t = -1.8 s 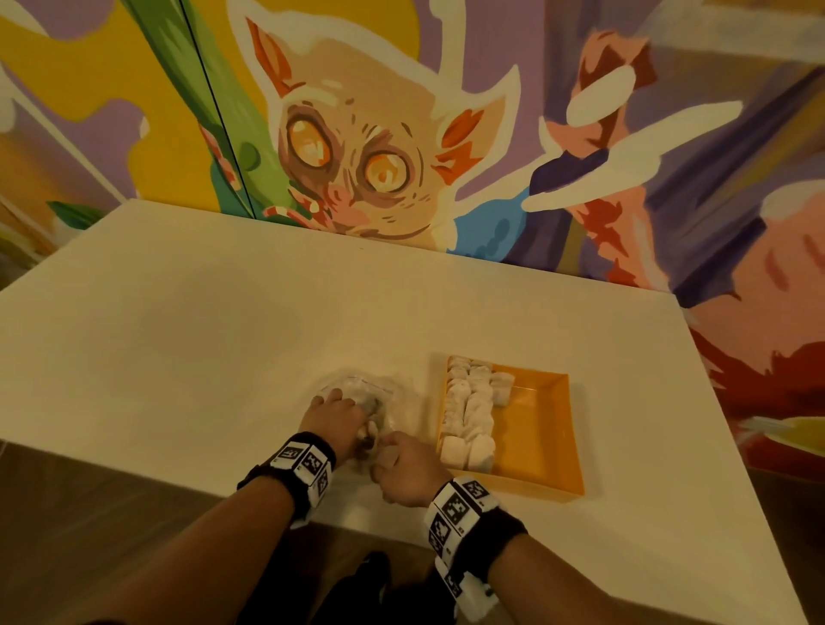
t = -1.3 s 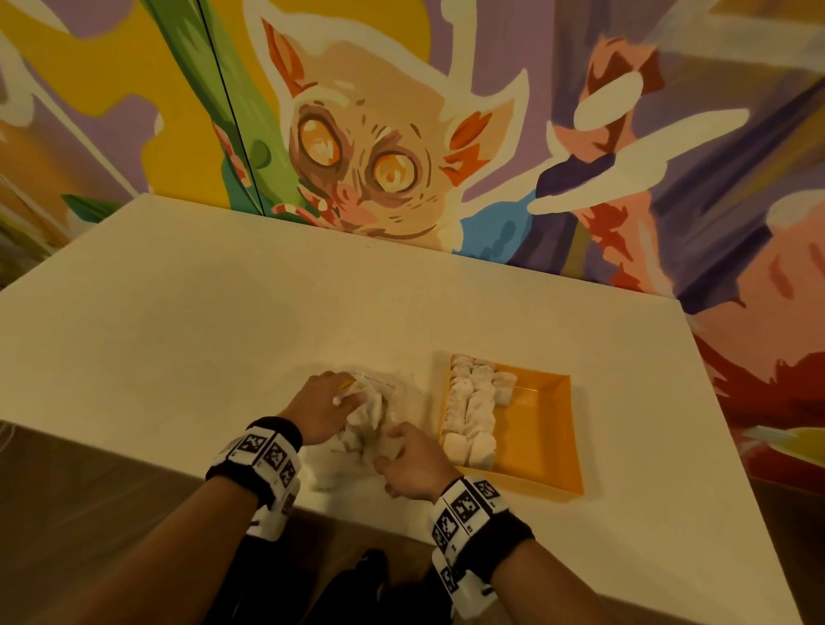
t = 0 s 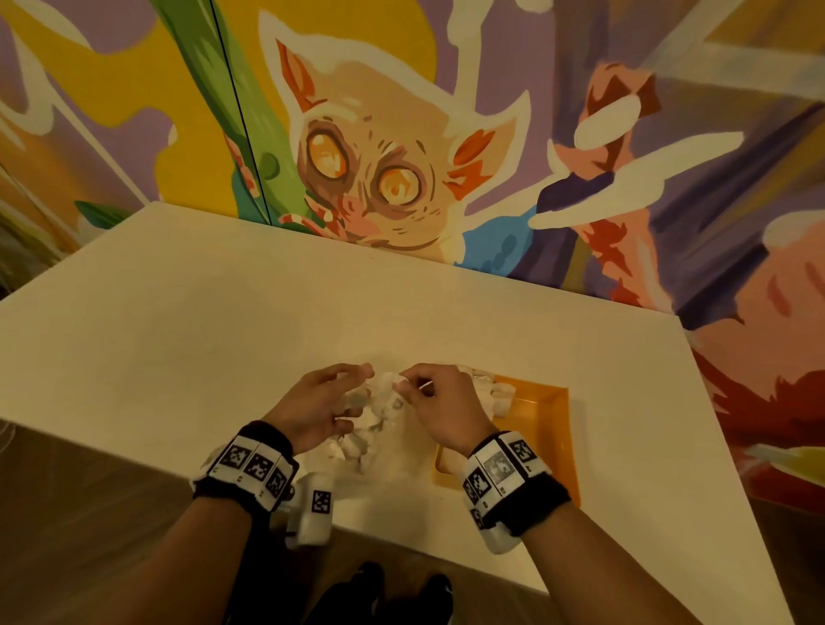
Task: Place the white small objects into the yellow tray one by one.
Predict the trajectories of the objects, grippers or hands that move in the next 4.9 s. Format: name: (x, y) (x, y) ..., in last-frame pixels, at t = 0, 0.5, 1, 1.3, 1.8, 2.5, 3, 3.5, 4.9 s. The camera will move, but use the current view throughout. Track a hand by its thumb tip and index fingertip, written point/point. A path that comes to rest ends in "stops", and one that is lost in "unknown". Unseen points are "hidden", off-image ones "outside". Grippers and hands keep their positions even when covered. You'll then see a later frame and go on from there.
white tea bag: (388, 392) (414, 386) (448, 386) (502, 395) (503, 400) (501, 398) (505, 391) stops
white tea bag: hidden hidden (403, 370) (418, 402) (432, 430) (433, 429) (434, 429) (433, 431) (470, 423)
left hand: (375, 370)/(376, 377) (414, 367)/(410, 373) (431, 367)/(426, 373) (443, 406)/(440, 410) (455, 434)/(452, 432) (455, 435)/(452, 430) (441, 390)/(448, 413) (435, 388)/(456, 410) (476, 409)/(472, 403)
right hand: (396, 379)/(397, 383) (415, 376)/(419, 385) (443, 387)/(456, 403) (503, 398)/(507, 404) (493, 412)/(501, 400) (497, 397)/(505, 400) (509, 401)/(520, 416) (435, 435)/(438, 420) (469, 420)/(471, 421)

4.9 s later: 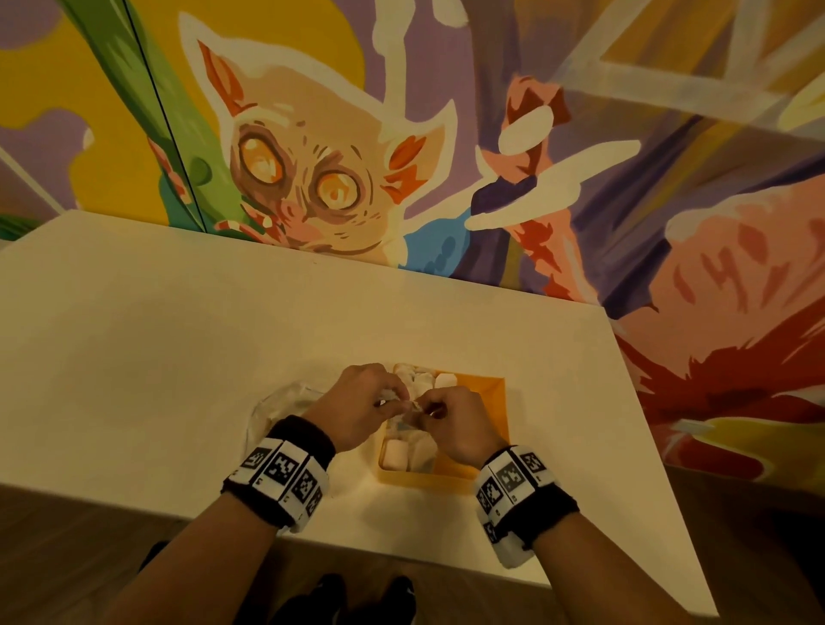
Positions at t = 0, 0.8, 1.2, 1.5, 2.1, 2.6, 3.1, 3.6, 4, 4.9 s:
white tea bag: (407, 417) (449, 399) stops
white tea bag with yellow tag: hidden hidden hidden hidden (374, 428) (380, 417) (373, 421) (381, 415) (398, 389) (416, 385)
left hand: (411, 402)/(408, 397) (386, 430)/(378, 439) (385, 434)/(378, 444) (387, 432)/(379, 443) (392, 417)/(382, 420) (379, 378)/(398, 397) (374, 389)/(387, 407) (381, 382)/(389, 402) (385, 378)/(389, 378) (407, 374)/(406, 368)
right hand: (407, 414)/(410, 416) (446, 388)/(463, 410) (441, 408)/(449, 392) (443, 396)/(451, 409) (453, 396)/(457, 398) (382, 420)/(383, 406) (384, 414)/(385, 409) (396, 409)/(398, 405) (394, 405)/(404, 375) (412, 388)/(407, 377)

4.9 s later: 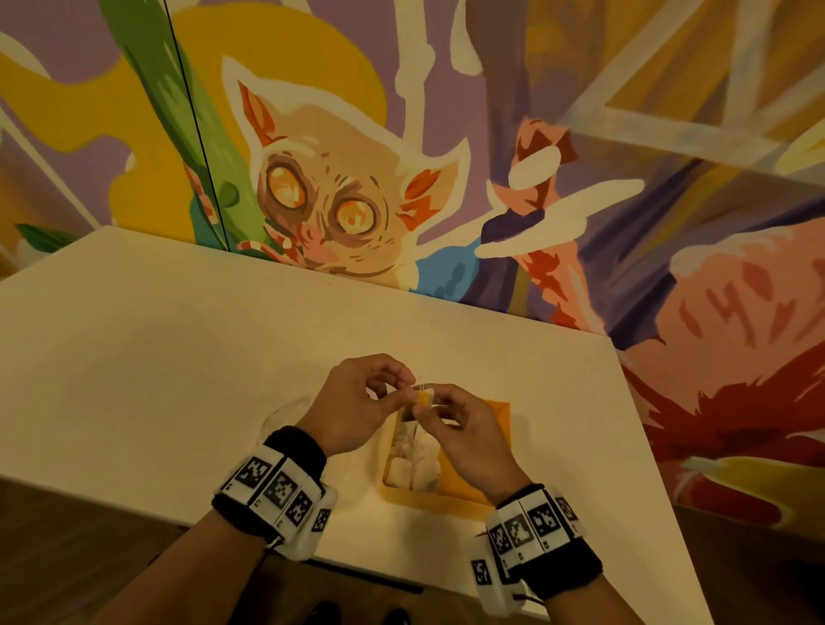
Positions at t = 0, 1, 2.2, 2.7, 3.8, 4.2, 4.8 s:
clear plastic bag of tea bags: (286, 421) (286, 421) (286, 421) (286, 421) (298, 452) (294, 456) (300, 460)
white tea bag with yellow tag: (423, 401) (453, 412) (451, 424) stops
left hand: (415, 390)/(414, 385) (403, 415)/(403, 411) (388, 454)/(384, 444) (387, 449)/(382, 439) (296, 481)/(283, 448) (286, 457)/(267, 451) (307, 485)/(284, 454)
right hand: (419, 405)/(415, 394) (449, 416)/(462, 429) (440, 437)/(453, 422) (446, 439)/(458, 443) (284, 508)/(311, 505) (310, 465)/(349, 434) (313, 507)/(342, 474)

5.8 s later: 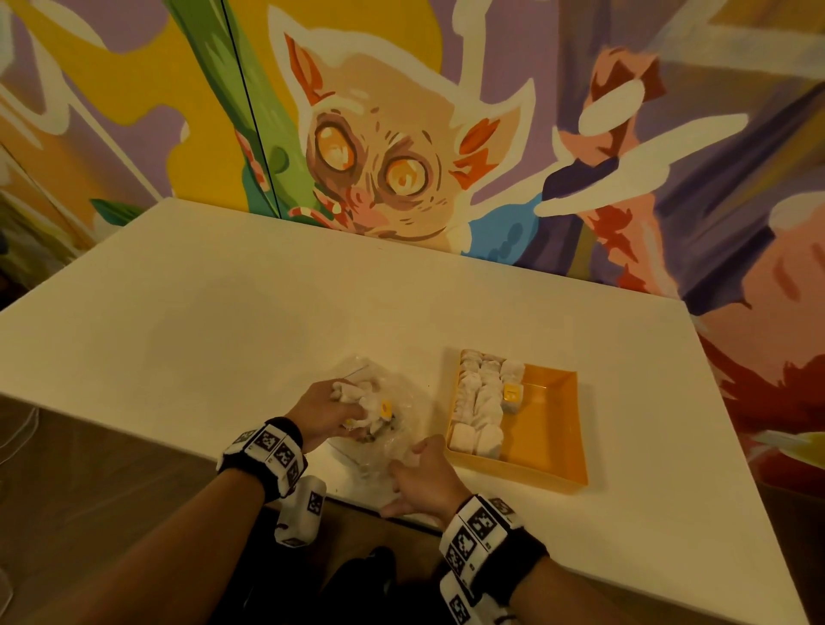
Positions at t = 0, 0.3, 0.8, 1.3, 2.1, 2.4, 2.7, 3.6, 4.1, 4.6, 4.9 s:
clear plastic bag of tea bags: (375, 428) (372, 411) stops
white tea bag: hidden (371, 410) (375, 401) (415, 418) (505, 410) (524, 408) (514, 404) (513, 397) stops
white tea bag: hidden hidden hidden hidden hidden hidden hidden (461, 411) (465, 425) (483, 423) (492, 416)
white tea bag with yellow tag: hidden hidden hidden hidden hidden hidden hidden hidden (452, 440) (457, 440) (469, 442)
white tea bag: (348, 392) (344, 394) (339, 392) (395, 390) (443, 398) (430, 404) (429, 403) (433, 398) (435, 411) (438, 417) (452, 421)
left hand: (366, 420)/(368, 401) (364, 416)/(368, 398) (371, 391)/(372, 387) (419, 395)/(421, 396) (465, 400)/(465, 399) (451, 408)/(452, 408) (451, 407)/(454, 409) (456, 394)/(462, 401) (465, 405)/(474, 415) (461, 419)/(463, 416) (485, 434)/(480, 418)
right hand: (387, 462)/(409, 445) (385, 420)/(388, 400) (376, 396)/(380, 396) (421, 414)/(428, 421) (515, 405)/(514, 407) (525, 402)/(528, 412) (512, 406)/(522, 399) (489, 389)/(491, 385) (467, 432)/(470, 421) (494, 419)/(497, 420) (507, 403)/(509, 402)

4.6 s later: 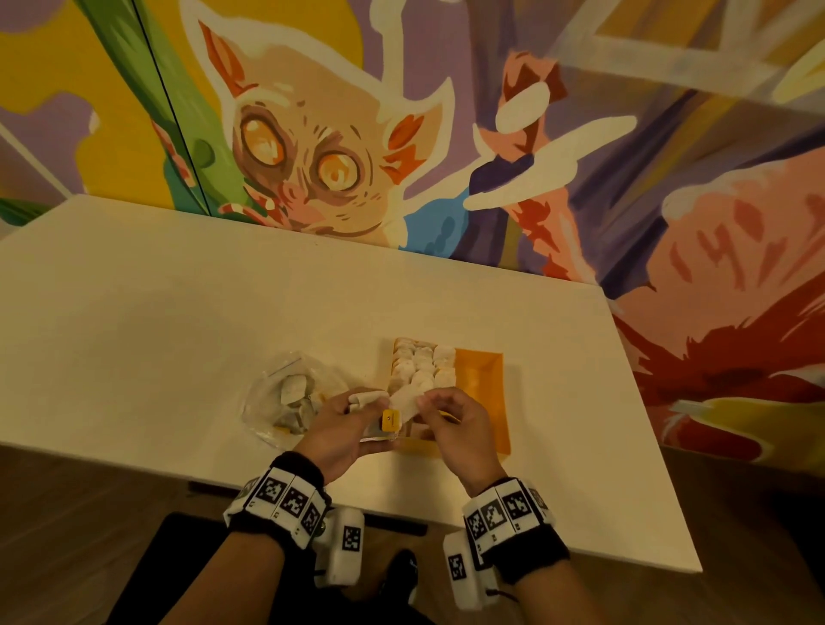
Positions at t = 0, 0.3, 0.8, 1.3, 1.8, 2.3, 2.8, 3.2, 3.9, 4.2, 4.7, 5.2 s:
white tea bag: (407, 402) (415, 395) (408, 411) (410, 418) (406, 413) (422, 392) (426, 386) (448, 398) (445, 390) (445, 387) hidden hidden
white tea bag with yellow tag: (384, 421) (394, 422) (387, 419) hidden hidden hidden hidden (399, 409) (399, 410) (398, 408) (394, 388) (393, 395)
white tea bag: (365, 401) (377, 402) (376, 383) (372, 399) (382, 405) (401, 376) (399, 366) (387, 380) (387, 384) (385, 383) (362, 368) (358, 376)
left hand: (386, 401)/(391, 398) (408, 412)/(406, 398) (408, 383)/(407, 384) (393, 402)/(391, 407) (400, 408)/(399, 402) (416, 380)/(417, 380) (420, 367)/(416, 371) (408, 389)/(400, 394) (407, 392)/(403, 394) (406, 391)/(402, 391) (394, 368)/(393, 375) (391, 368)/(397, 379)
right hand: (418, 397)/(421, 399) (428, 381)/(430, 380) (416, 392)/(413, 391) (427, 402)/(425, 402) (414, 406)/(411, 401) (418, 390)/(418, 385) (428, 382)/(431, 393) (451, 393)/(455, 399) (448, 388)/(458, 397) (447, 380)/(456, 394) (420, 367)/(419, 367) (400, 389)/(403, 381)

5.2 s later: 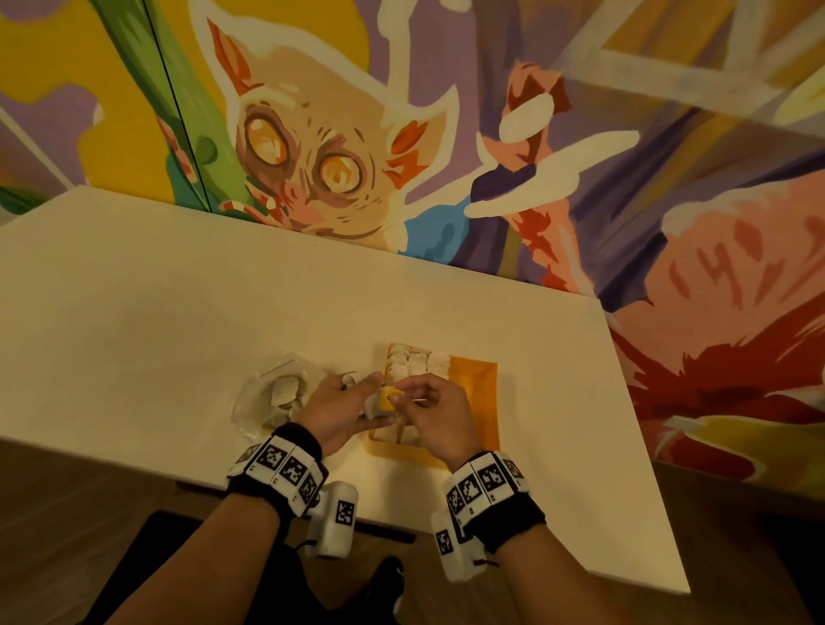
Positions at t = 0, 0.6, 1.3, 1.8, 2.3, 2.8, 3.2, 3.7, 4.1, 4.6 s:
white tea bag with yellow tag: (384, 401) (406, 398) (409, 393) (416, 389) (433, 394) (436, 410) (437, 402) (436, 398) (434, 397) hidden
white tea bag: (349, 380) (378, 381) (382, 370) (390, 372) (382, 380) (371, 411) (373, 411) (373, 410) (368, 405) (370, 394)
left hand: (383, 373)/(388, 385) (406, 390)/(406, 381) (406, 372)/(409, 369) (412, 371)/(414, 367) (399, 381)/(396, 385) (386, 415)/(369, 414) (385, 417)/(373, 426) (386, 418)/(373, 427) (386, 412)/(381, 419) (387, 403)/(383, 405)
right hand: (391, 395)/(395, 387) (411, 388)/(409, 376) (414, 373)/(413, 373) (411, 377)/(408, 377) (441, 391)/(443, 403) (428, 414)/(451, 409) (432, 408)/(448, 401) (430, 406)/(446, 391) (442, 390)/(446, 377) (392, 383)/(380, 384)

